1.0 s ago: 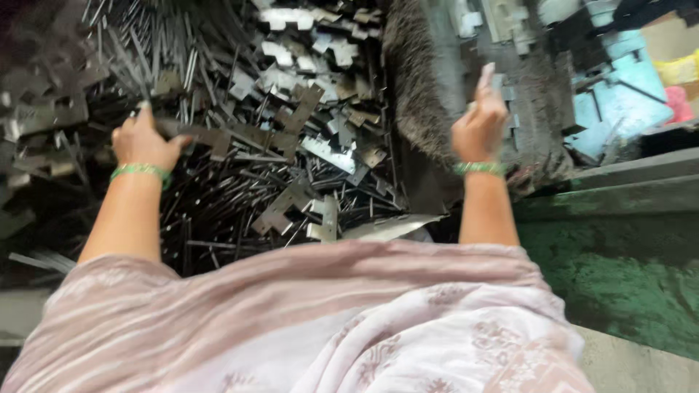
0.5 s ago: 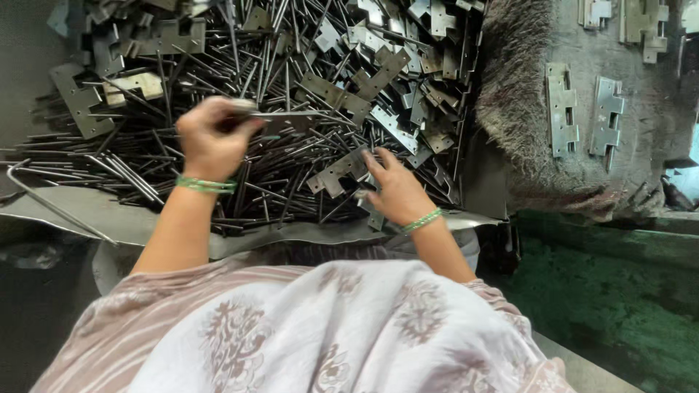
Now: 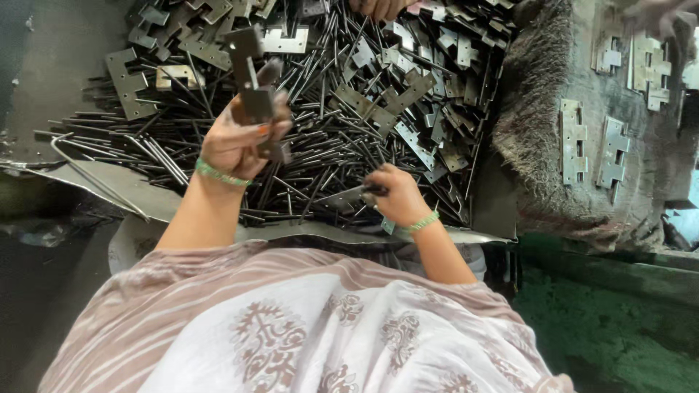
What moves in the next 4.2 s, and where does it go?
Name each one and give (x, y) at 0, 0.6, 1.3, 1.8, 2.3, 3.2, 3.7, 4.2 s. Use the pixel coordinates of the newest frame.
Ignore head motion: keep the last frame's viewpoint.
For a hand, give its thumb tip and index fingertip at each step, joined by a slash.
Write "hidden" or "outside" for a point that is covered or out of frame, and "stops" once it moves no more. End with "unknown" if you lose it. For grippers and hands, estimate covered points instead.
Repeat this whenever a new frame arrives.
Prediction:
dark steel hinge leaf: (256, 98) (338, 139) (305, 107) (362, 158) (417, 148) (329, 115) (290, 101) (263, 135)
brownish steel hinge leaf: (349, 196) (392, 190) (479, 188) (439, 143) (470, 150) hidden hidden hidden
silver hinge leaf: (388, 223) (388, 223) (388, 223) (388, 223) (388, 223) (372, 206) hidden hidden
shiny bluish hinge leaf: (414, 145) (414, 145) (414, 145) (414, 145) (414, 145) (414, 145) (409, 139) (404, 133)
left hand: (265, 130)/(268, 88) (328, 151)/(333, 136) (330, 102)/(331, 98) (369, 123)/(393, 126) (417, 138)/(421, 135) (325, 107)/(330, 101) (289, 136)/(289, 100) (255, 130)/(274, 93)
right hand: (373, 194)/(369, 176) (398, 214)/(387, 199) (481, 184)/(479, 176) (429, 179)/(416, 169) (454, 174)/(454, 149) (389, 207)/(373, 196) (400, 126)/(397, 99) (410, 158)/(407, 145)

